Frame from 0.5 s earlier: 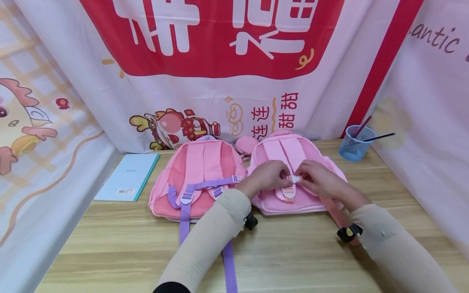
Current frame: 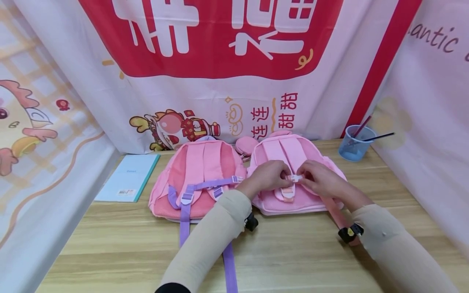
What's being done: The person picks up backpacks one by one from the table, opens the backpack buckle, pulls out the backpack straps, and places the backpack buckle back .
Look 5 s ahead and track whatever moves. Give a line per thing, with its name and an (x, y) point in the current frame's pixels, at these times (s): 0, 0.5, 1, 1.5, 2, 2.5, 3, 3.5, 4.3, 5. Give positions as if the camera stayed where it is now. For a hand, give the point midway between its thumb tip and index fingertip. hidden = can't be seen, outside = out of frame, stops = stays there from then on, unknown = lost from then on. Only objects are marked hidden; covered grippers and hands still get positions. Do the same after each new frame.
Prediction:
left hand: (286, 181) (287, 180) (287, 180) (287, 179) (287, 179) (287, 178) (286, 173) (283, 166) stops
right hand: (294, 179) (292, 180) (296, 173) (300, 173) (306, 176) (302, 180) (293, 176) (289, 171) (293, 159) (290, 159)

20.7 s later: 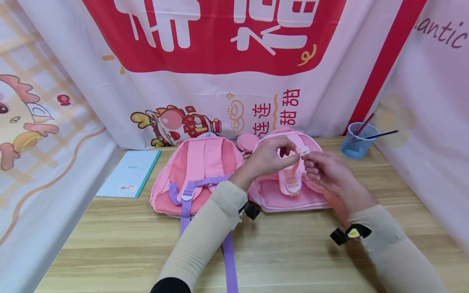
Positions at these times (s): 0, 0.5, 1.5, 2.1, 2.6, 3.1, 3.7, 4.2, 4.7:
right hand: (299, 153) (301, 156) (302, 154) (304, 154) (310, 152) (309, 152) (308, 150) (304, 153) (302, 153)

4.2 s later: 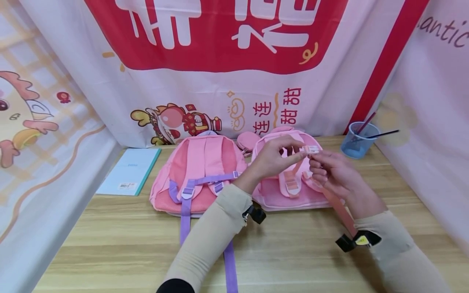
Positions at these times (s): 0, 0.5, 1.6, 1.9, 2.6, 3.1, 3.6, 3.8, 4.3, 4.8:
left hand: (301, 152) (302, 153) (302, 152) (303, 154) (301, 155) (301, 155) (304, 156) (302, 164) (297, 170) (292, 176)
right hand: (305, 152) (303, 152) (311, 150) (312, 150) (315, 148) (314, 149) (323, 144) (328, 146) (339, 153) (341, 165)

